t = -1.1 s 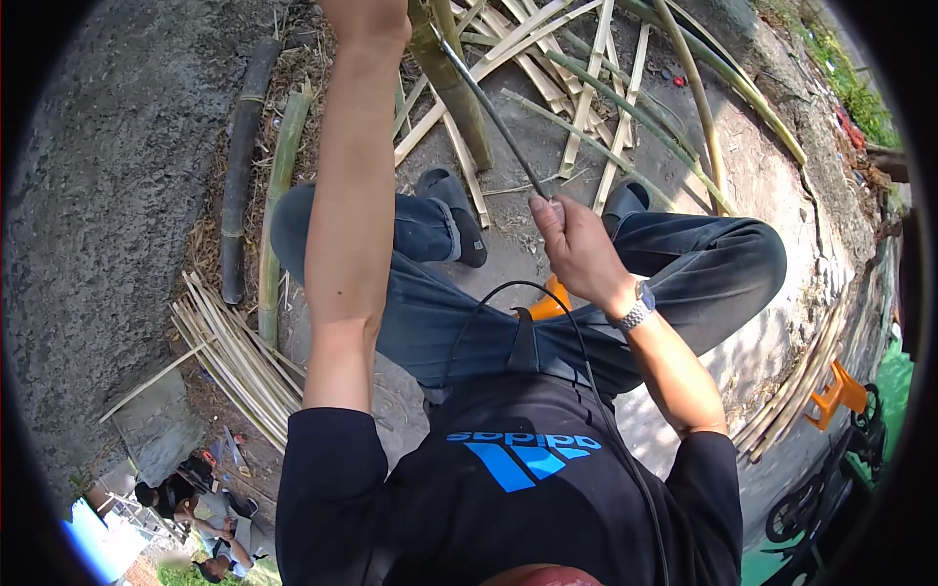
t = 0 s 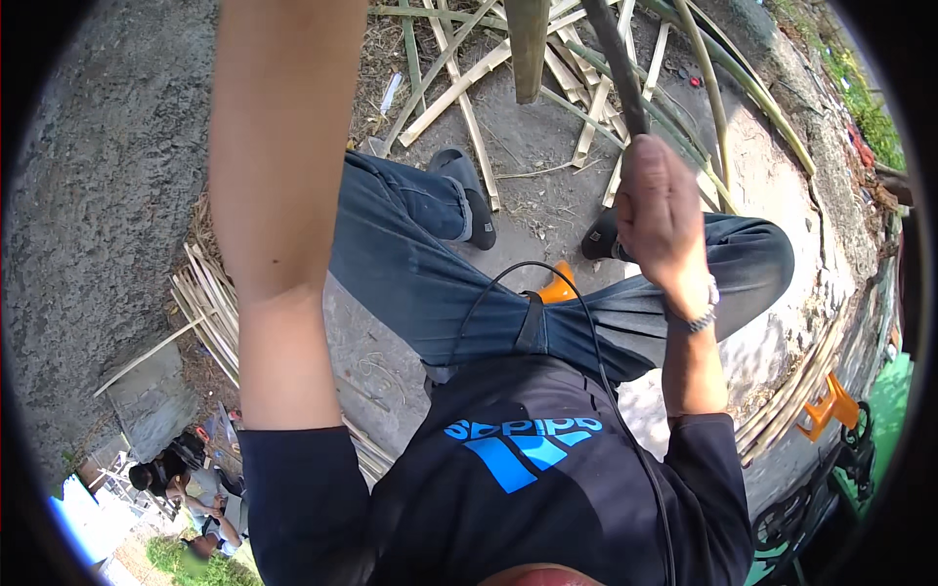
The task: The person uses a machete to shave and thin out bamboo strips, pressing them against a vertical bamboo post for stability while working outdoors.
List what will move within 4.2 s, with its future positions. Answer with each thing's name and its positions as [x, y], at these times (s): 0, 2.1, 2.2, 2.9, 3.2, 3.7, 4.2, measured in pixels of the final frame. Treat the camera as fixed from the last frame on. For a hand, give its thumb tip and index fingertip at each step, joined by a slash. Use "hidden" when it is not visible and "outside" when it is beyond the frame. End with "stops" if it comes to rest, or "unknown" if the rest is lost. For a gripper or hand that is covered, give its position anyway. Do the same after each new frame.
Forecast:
machete with brown handle: [621, 70] [675, 74] [630, 75] [556, 131] [555, 126] [532, 142] [612, 136]
partly split green bamboo pole: [526, 32] hidden hidden [509, 4] [494, 10] [488, 7] hidden
right hand: [659, 154]/[644, 186] [676, 169]/[658, 195] [648, 175]/[640, 199] [588, 201]/[587, 234] [586, 194]/[589, 227] [559, 227]/[565, 251] [631, 211]/[623, 242]

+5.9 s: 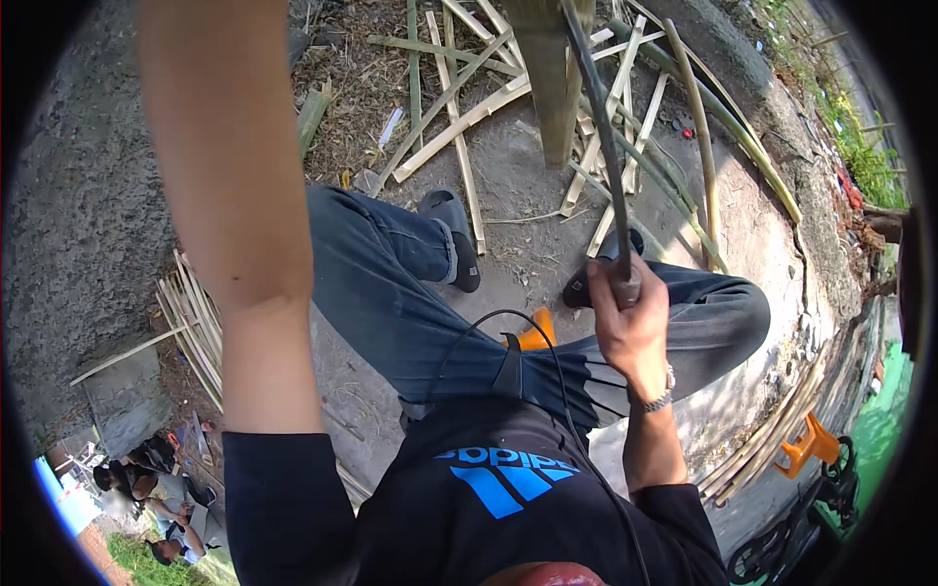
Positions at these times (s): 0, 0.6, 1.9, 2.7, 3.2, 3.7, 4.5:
machete with brown handle: [607, 146] [581, 207] [582, 223] [547, 181] [551, 179] [573, 173] [522, 176]
partly split green bamboo pole: [548, 51] [558, 27] [586, 112] [513, 45] [520, 70] [540, 97] [411, 31]
right hand: [589, 267]/[605, 281] [574, 267]/[583, 290] [598, 279]/[597, 302] [562, 222]/[554, 256] [563, 230]/[571, 262] [583, 244]/[589, 255] [545, 230]/[563, 246]

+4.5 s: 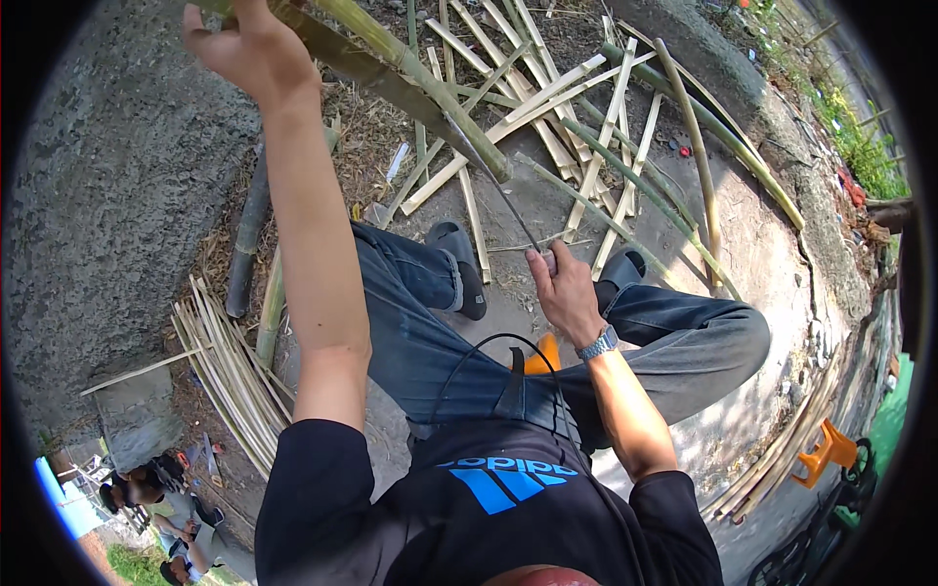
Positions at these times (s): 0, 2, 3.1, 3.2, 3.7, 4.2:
machete with brown handle: [506, 198] [315, 230] [408, 171] [467, 214] [421, 203] [417, 224]
partly split green bamboo pole: [374, 70] hidden hidden [378, 135] [329, 136] [255, 164]
right hand: [532, 249]/[552, 263] [401, 272]/[401, 251] [455, 231]/[473, 226] [485, 242]/[499, 243] [449, 243]/[467, 243] [459, 254]/[471, 249]

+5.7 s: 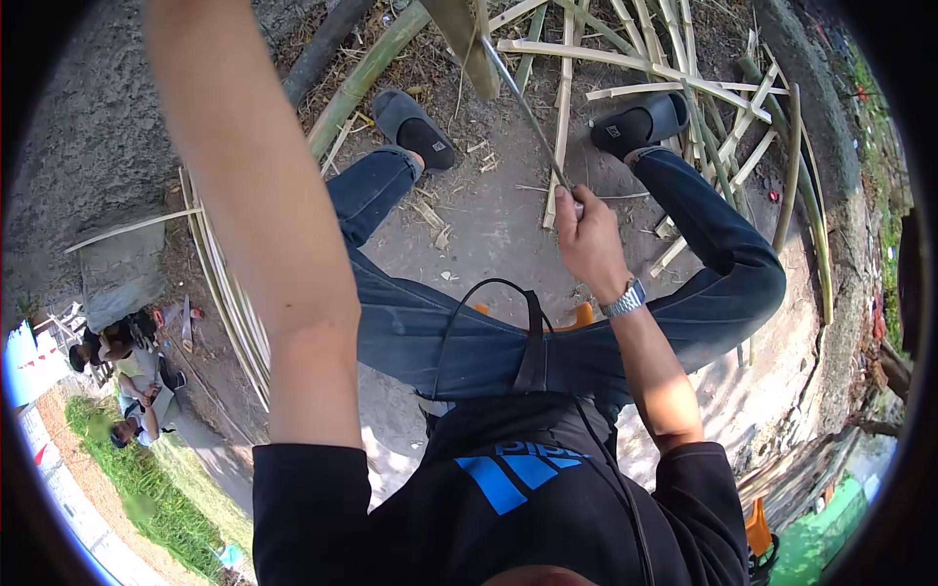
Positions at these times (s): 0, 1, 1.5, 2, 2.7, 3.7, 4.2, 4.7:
machete with brown handle: [529, 117] [519, 172] [536, 162] [571, 79] [542, 172] [513, 164] [539, 169] [553, 126]
partly split green bamboo pole: [460, 29] [391, 23] [356, 9] [497, 18] outside outside outside outside
right hand: [558, 190]/[568, 207] [529, 209]/[542, 238] [566, 200]/[589, 221] [604, 166]/[618, 190] [561, 210]/[571, 229] [524, 209]/[531, 242] [554, 206]/[566, 231] [583, 183]/[590, 207]

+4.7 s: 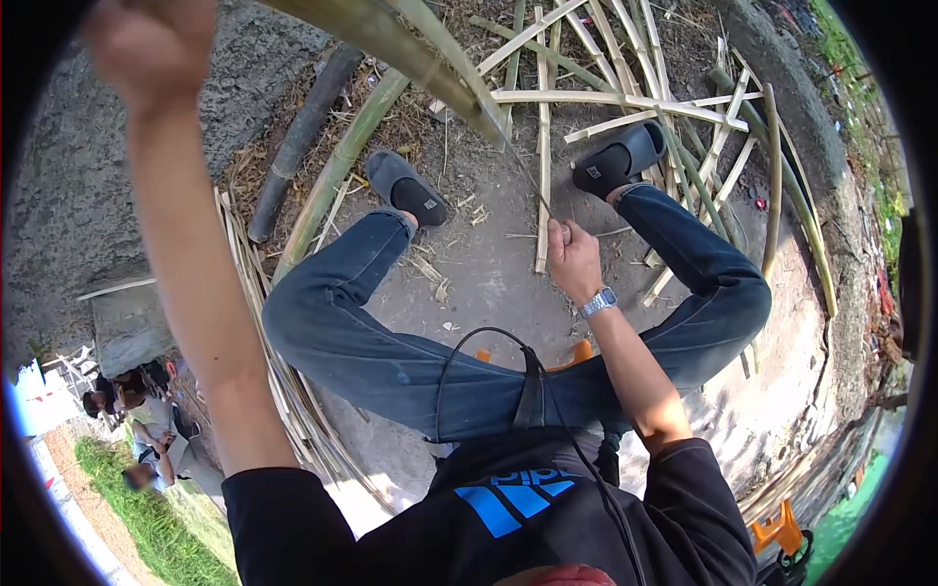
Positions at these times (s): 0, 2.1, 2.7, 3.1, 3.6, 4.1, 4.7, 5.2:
machete with brown handle: [528, 176] [524, 196] [518, 227] [519, 234] [496, 240] [525, 227] [522, 216] [511, 214]
partly split green bamboo pole: [388, 37] [322, 34] [355, 64] [328, 108] [331, 93] [366, 62] [373, 94] [386, 123]
left hand: [202, 26]/outside [151, 30]/outside [345, 57]/[412, 51] [325, 85]/[366, 96] [316, 93]/[367, 91] [401, 71]/[420, 59] [356, 74]/[394, 74] [327, 82]/[357, 89]
right hand: [560, 227]/[572, 248] [545, 237]/[554, 251] [538, 260]/[546, 283] [538, 274]/[557, 293] [486, 273]/[496, 297] [546, 267]/[555, 267] [547, 251]/[560, 251] [566, 250]/[581, 212]

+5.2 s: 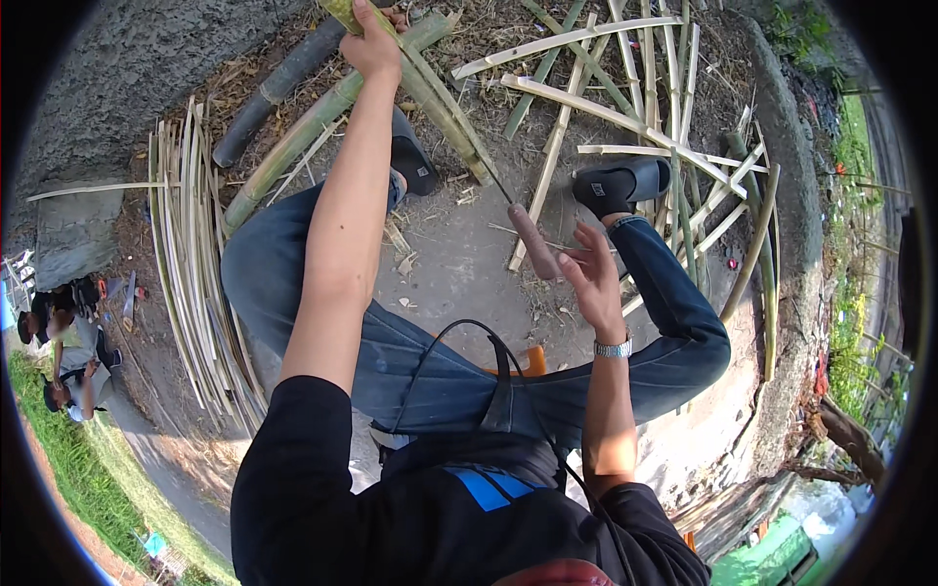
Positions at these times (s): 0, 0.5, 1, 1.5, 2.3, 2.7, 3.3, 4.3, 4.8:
machete with brown handle: [509, 202] [512, 182] [504, 177] [506, 199] [537, 69] [516, 156] [504, 217] [489, 226] [518, 166]
partly split green bamboo pole: [403, 66] [383, 46] [357, 49] [417, 42] [466, 40] [503, 41] [432, 32] [458, 41] outside
left hand: [356, 1]/[383, 19] [352, 5]/[380, 17] [326, 14]/[360, 23] outside/[430, 7] unknown
right hand: [565, 259]/[585, 223] [618, 231]/[659, 214] [739, 306]/[762, 277] [520, 241]/[548, 215] [534, 135]/[546, 173] [532, 213]/[532, 226] [519, 240]/[520, 252] [483, 247]/[474, 288] [535, 208]/[536, 225]

